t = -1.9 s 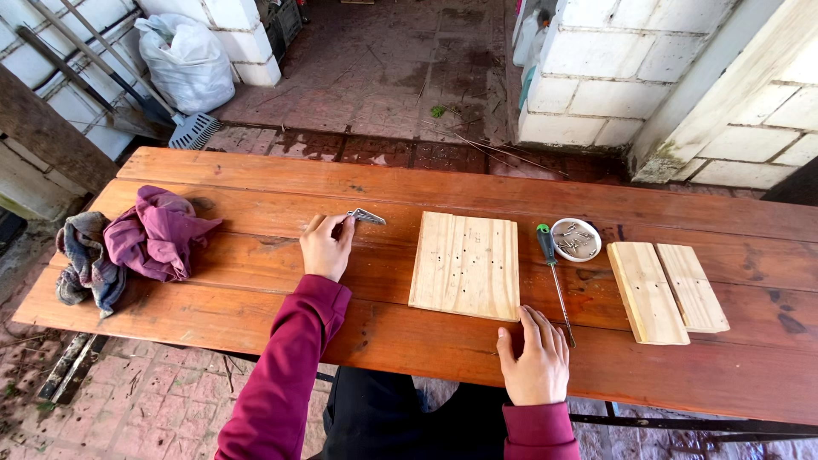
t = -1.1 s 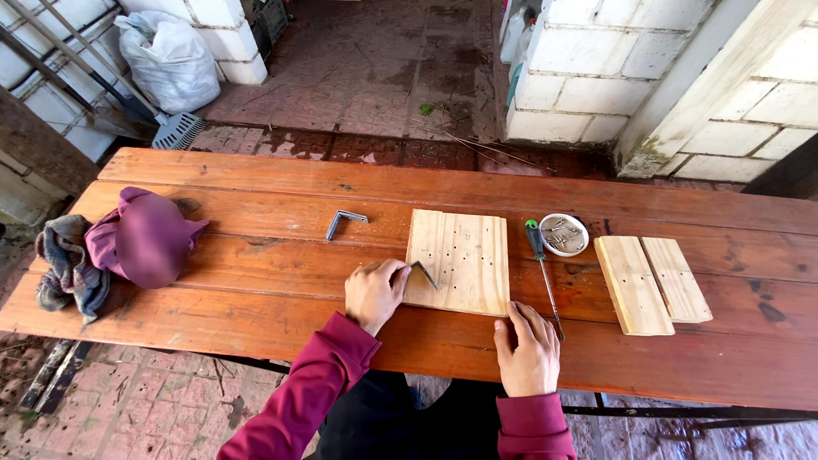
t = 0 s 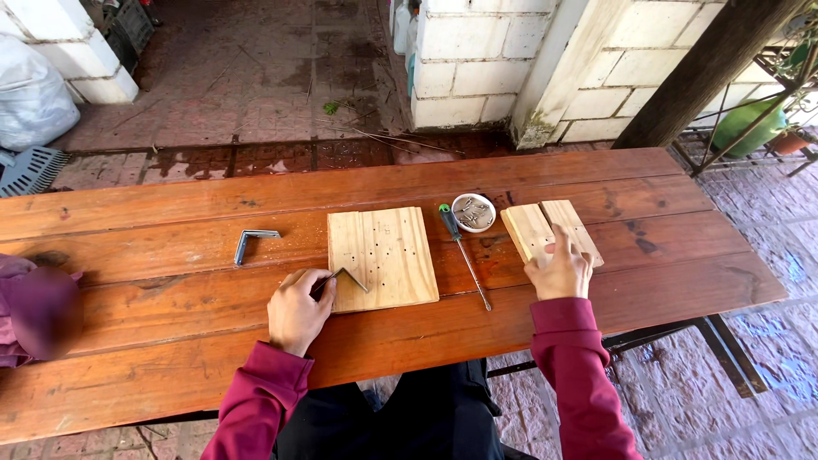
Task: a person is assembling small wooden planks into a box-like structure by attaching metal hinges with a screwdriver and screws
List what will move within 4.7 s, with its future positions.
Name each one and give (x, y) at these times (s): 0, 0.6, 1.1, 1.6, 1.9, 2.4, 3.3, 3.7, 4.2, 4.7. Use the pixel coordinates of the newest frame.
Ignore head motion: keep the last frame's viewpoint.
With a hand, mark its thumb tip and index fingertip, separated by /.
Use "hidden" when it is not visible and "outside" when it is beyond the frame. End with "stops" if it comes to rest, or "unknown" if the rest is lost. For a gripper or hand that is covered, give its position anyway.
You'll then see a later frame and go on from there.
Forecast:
metal L-shaped bracket: (345, 273) (345, 273) (335, 265) (355, 240) (368, 247) (368, 243) (364, 254) (363, 254) (363, 254) (361, 247)
small narrow wooden plank: (532, 236) (530, 230) (375, 246) (373, 254) stops
left hand: (331, 282)/(330, 277) (332, 281)/(330, 277) (323, 274)/(322, 270) (345, 235)/(342, 238) (368, 234)/(356, 239) (360, 250)/(357, 244) (355, 254)/(354, 242) stops
right hand: (530, 264)/(556, 228) (523, 262)/(555, 231) (374, 275)/(394, 234) (393, 245)/(388, 239) (386, 248)/(379, 234) (388, 249)/(384, 239) stops

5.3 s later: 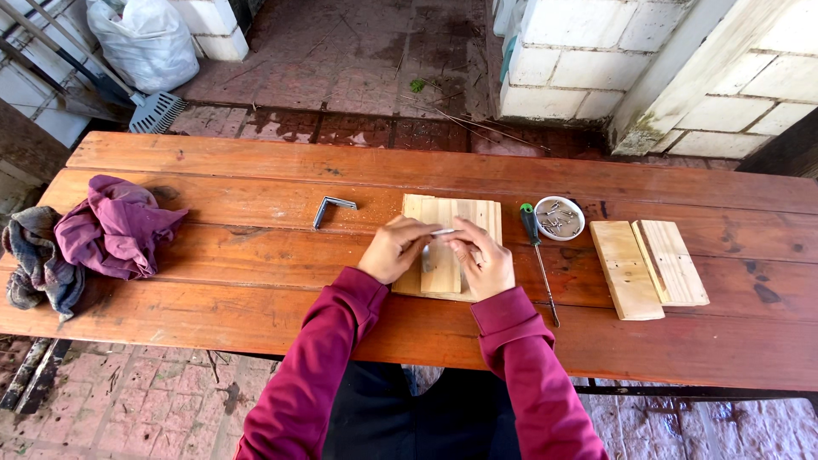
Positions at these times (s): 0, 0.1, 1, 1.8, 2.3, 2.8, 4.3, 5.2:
metal L-shaped bracket: (438, 233) (418, 227) (437, 248) (436, 243) (436, 242) (436, 243) (431, 242) (431, 231)
left hand: (430, 241)/(442, 230) (420, 231)/(429, 222) (436, 238)/(426, 225) (430, 242)/(431, 226) (429, 244)/(433, 227) (430, 243)/(433, 226) (412, 251)/(423, 230) (422, 244)/(425, 244)
right hand: (452, 240)/(450, 227) (449, 244)/(452, 219) (457, 244)/(451, 236) (458, 244)/(452, 236) (459, 244)/(452, 236) (458, 245)/(451, 235) (463, 251)/(449, 244) (437, 254)/(440, 231)

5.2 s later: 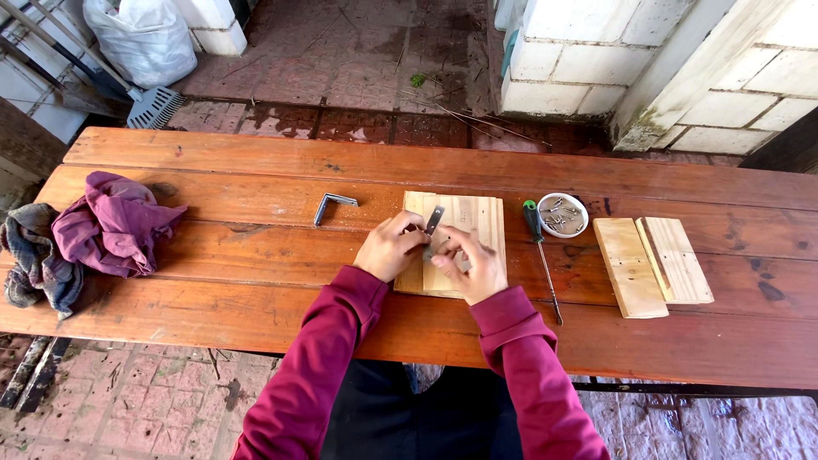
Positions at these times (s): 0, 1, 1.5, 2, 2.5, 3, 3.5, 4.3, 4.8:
small metal screw: hidden hidden hidden hidden hidden hidden hidden (572, 217) (480, 205)
right hand: (439, 250)/(441, 227) (435, 257)/(446, 242) (457, 242)/(453, 235) (458, 243)/(455, 234) (460, 241)/(455, 232) (459, 240)/(455, 230) (574, 224)/(570, 214) (573, 223)/(575, 222) (489, 208)/(485, 201)

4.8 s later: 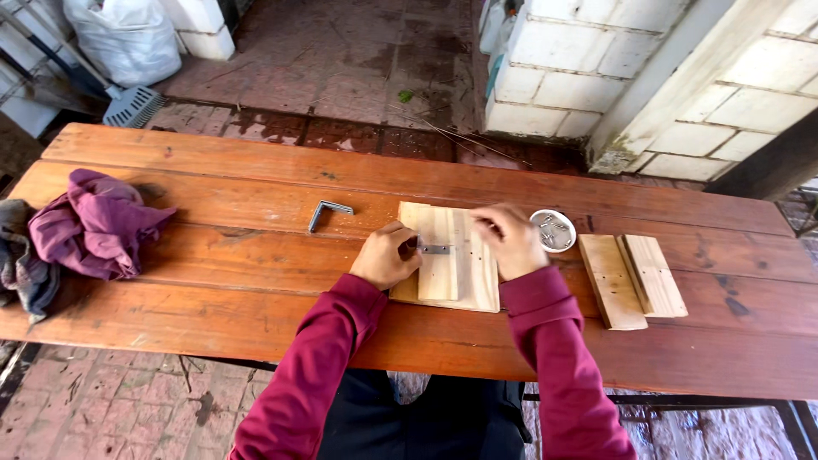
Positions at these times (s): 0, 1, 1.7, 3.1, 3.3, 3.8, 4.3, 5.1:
green and black screwdriver: (530, 260) (530, 260) (524, 240) (452, 203) (447, 206) (446, 206) (434, 212) (448, 206)
small metal screw: (473, 217) (425, 242) stops
right hand: (481, 221)/(478, 213) (429, 248)/(434, 220) (507, 245)/(522, 233) (474, 182)/(459, 155) (485, 182)/(423, 184) (454, 186)/(445, 135) (432, 190)/(434, 165) (438, 180)/(466, 167)

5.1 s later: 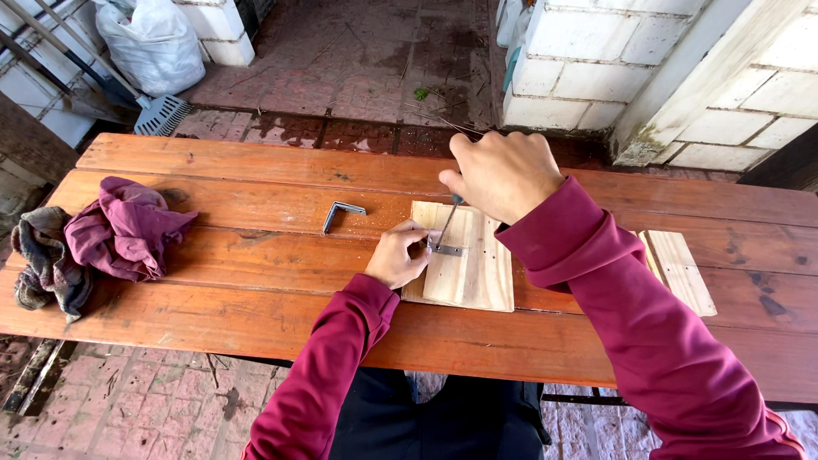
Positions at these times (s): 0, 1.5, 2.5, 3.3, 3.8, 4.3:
right hand: (446, 179)/(474, 166) (464, 197)/(457, 180) (457, 182)/(457, 161) (454, 195)/(444, 193) (442, 191)/(450, 181) (456, 182)/(451, 166)

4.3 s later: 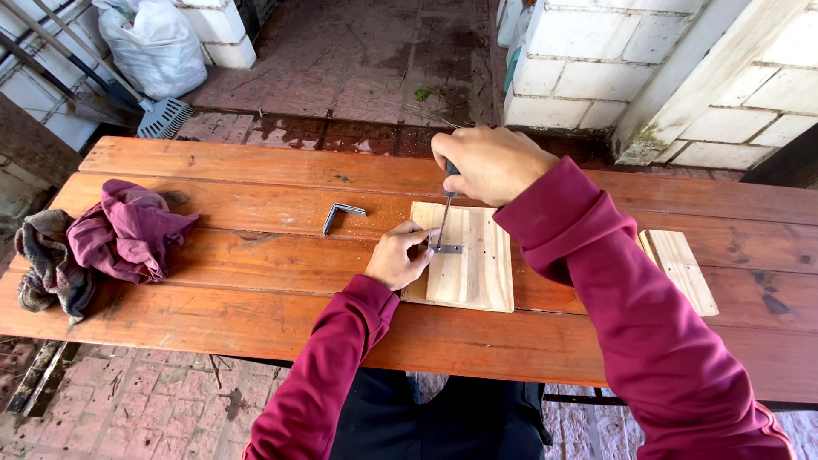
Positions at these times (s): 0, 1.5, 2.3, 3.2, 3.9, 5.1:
green and black screwdriver: (450, 197) (450, 214) (461, 211) (467, 272) (521, 272) (537, 279)
right hand: (452, 183)/(447, 168) (452, 208)/(458, 195) (459, 197)/(469, 195) (443, 304)/(478, 264) (509, 294)/(522, 278) (568, 233)/(567, 223)

